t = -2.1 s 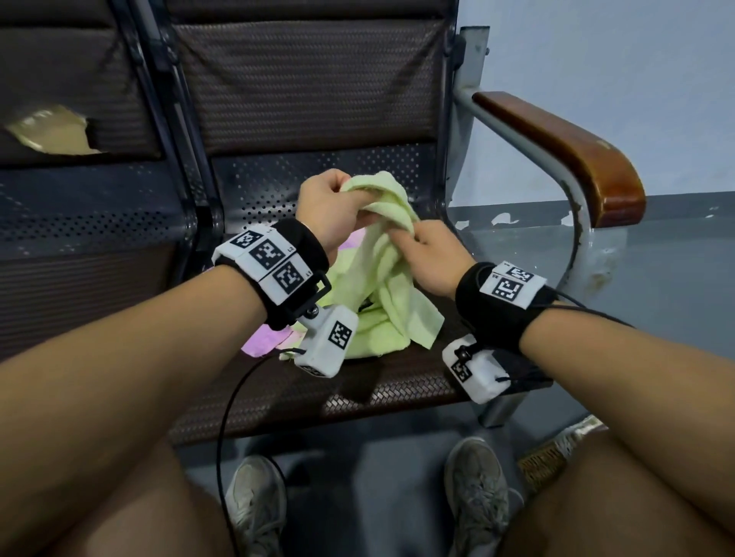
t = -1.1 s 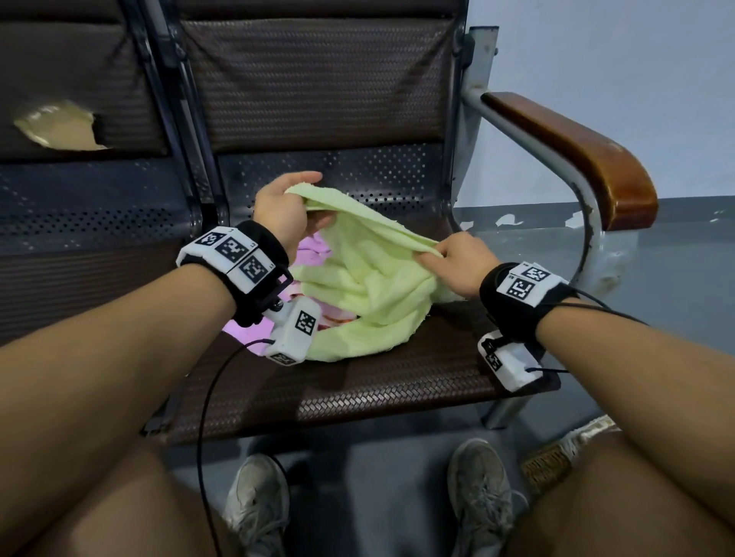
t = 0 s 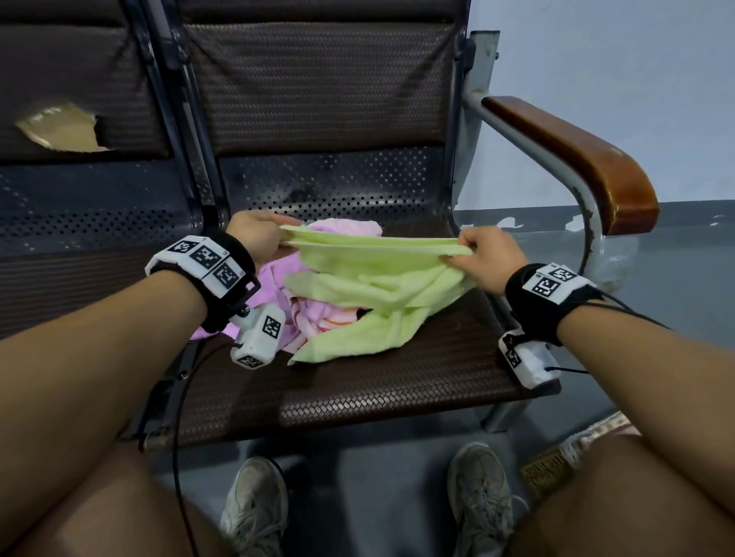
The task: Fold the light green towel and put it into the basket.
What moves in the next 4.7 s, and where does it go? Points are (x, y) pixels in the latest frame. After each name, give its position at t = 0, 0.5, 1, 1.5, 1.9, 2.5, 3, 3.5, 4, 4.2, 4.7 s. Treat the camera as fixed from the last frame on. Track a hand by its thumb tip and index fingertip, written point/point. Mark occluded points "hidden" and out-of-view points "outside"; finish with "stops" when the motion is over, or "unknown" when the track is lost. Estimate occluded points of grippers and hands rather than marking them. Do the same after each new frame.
light green towel: (379, 281) (378, 270) (378, 249) (364, 139) (376, 152) (422, 193) (460, 146) (434, 311) (422, 304) (424, 304) (420, 297)
left hand: (282, 238)/(298, 230) (289, 218)/(291, 200) (272, 168)/(277, 189) outside/(210, 48) outside/(295, 29) (368, 137)/(399, 119) (412, 52)/(417, 66) (371, 324)/(385, 321) (380, 263)/(382, 264) (385, 269)/(377, 253) (370, 330)/(386, 302)
right hand: (441, 257)/(467, 260) (448, 244)/(451, 252) (443, 210)/(460, 224) (479, 59)/(497, 112) (450, 51)/(446, 75) (427, 117)/(388, 110) (495, 75)/(498, 80) (469, 308)/(465, 318) (466, 288)/(463, 285) (468, 281)/(465, 287) (446, 341)/(438, 305)

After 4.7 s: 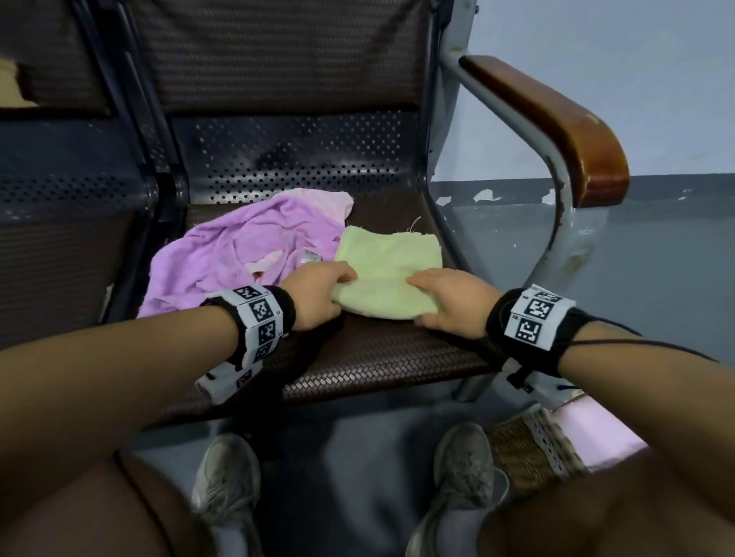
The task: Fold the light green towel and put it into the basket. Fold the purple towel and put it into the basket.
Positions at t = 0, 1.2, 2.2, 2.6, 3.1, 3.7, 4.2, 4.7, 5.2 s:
light green towel: (387, 272) (399, 267) (684, 393) (623, 426) (640, 432) (604, 439) hidden hidden hidden
purple towel: (241, 253) (241, 253) (241, 253) (241, 253) (241, 253) (241, 253) (239, 251) (286, 206) (353, 228)
left hand: (337, 306)/(354, 278) (388, 241)/(369, 233) (630, 396)/(616, 398) (598, 421)/(575, 419) (606, 410)/(590, 401) (366, 287)/(363, 282) (258, 277)/(253, 274) (315, 227)/(291, 188) (321, 230)/(297, 224)
right hand: (415, 318)/(408, 280) (430, 261)/(429, 242) (718, 372)/(701, 366) (626, 404)/(629, 409) (648, 394)/(660, 393) (380, 271)/(380, 274) (334, 281)/(339, 252) (313, 208)/(299, 217) (403, 222)/(403, 205)

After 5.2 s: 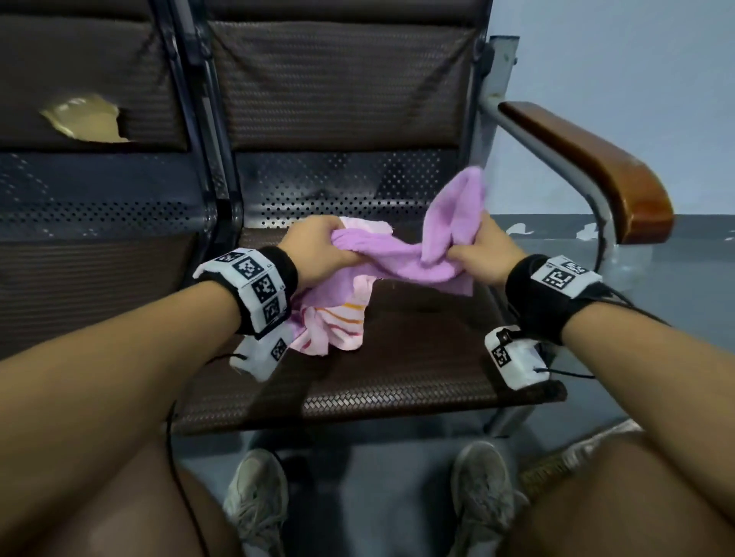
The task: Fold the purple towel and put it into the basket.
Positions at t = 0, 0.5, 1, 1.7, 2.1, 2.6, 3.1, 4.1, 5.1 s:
purple towel: (413, 255) (394, 251) (417, 268) (398, 279) (396, 257) (395, 257) (398, 249) (376, 284) (367, 274)
left hand: (370, 256)/(348, 250) (350, 271)/(351, 263) (405, 280)/(387, 243) (413, 229)/(408, 236) (324, 234)/(330, 243) (375, 194)/(387, 187) (340, 185)/(357, 174) (277, 188)/(292, 192) (246, 209)/(258, 209)
right hand: (446, 252)/(445, 236) (434, 217)/(416, 218) (428, 200)/(414, 219) (399, 253)/(409, 259) (460, 201)/(449, 201) (417, 266)/(397, 278) (429, 193)/(427, 223) (430, 296)/(449, 308) (457, 266)/(451, 255)

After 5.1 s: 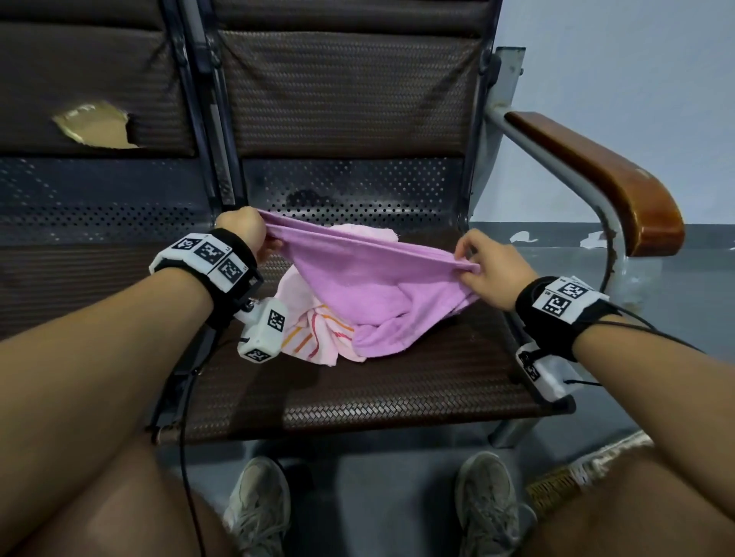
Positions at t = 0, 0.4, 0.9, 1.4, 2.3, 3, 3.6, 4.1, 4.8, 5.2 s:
purple towel: (373, 281) (385, 272) (399, 228) (426, 193) (456, 254) (463, 196) (434, 324) (432, 318) (441, 315) (439, 324)
left hand: (253, 216)/(265, 216) (269, 206)/(278, 226) (297, 156)/(294, 157) (263, 23)/(253, 92) (417, 160)/(426, 154) (409, 194)/(394, 182) (374, 291)/(382, 288) (410, 297)/(404, 289) (392, 298)/(385, 300) (393, 302)/(373, 321)
right hand: (464, 275)/(458, 264) (497, 251)/(482, 255) (519, 162)/(509, 190) (526, 72)/(532, 124) (466, 135)/(452, 143) (520, 175)/(506, 195) (473, 312)/(467, 308) (443, 287)/(445, 285) (464, 296)/(472, 308) (462, 310)/(477, 316)

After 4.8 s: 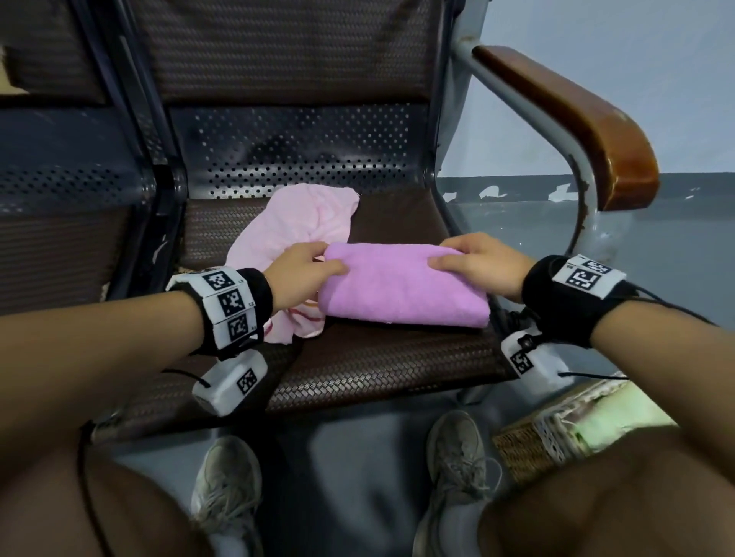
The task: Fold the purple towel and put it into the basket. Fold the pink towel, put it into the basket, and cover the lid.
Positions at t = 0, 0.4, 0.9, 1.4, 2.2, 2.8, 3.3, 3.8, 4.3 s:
purple towel: (402, 285) (402, 293) (404, 273) (598, 336) (693, 525) (721, 531) hidden hidden hidden
pink striped towel: (293, 233) (293, 233) (293, 233) (293, 233) (293, 233) (293, 233) (293, 233) (297, 231) (328, 285)
left hand: (350, 268)/(344, 269) (353, 271)/(332, 292) (395, 223)/(391, 209) (582, 331)/(533, 276) (663, 509)/(655, 485) (644, 360)/(647, 360) (342, 273)/(346, 270) (298, 257)/(299, 266) (338, 233)/(313, 218)
right hand: (428, 262)/(437, 274) (427, 275)/(442, 282) (412, 247)/(432, 192) (607, 277)/(590, 276) (708, 508)/(697, 506) (712, 371)/(707, 387) (369, 264)/(365, 263) (319, 304)/(316, 256) (346, 183)/(344, 211)

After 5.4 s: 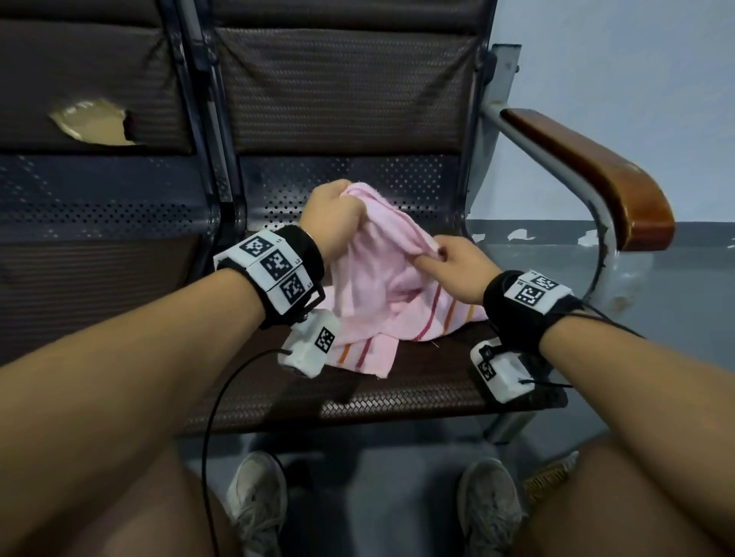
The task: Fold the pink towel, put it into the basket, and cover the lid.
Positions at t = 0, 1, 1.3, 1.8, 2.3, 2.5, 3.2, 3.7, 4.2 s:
pink striped towel: (385, 281) (386, 307) (387, 293) (381, 279) (383, 298) (393, 299) (369, 255) (372, 261) (369, 265)
left hand: (358, 219)/(371, 209) (394, 267)/(386, 261) (353, 218)/(356, 234) (360, 202)/(371, 190) (357, 201)/(359, 222) (387, 208)/(399, 218) (315, 172)/(334, 179) (328, 191)/(332, 186) (290, 204)/(303, 185)
right hand: (411, 255)/(417, 263) (386, 254)/(389, 240) (432, 275)/(447, 294) (422, 244)/(396, 237) (408, 264)/(395, 275) (383, 258)/(408, 282) (433, 253)/(433, 271) (440, 268)/(441, 271) (443, 270)/(465, 286)

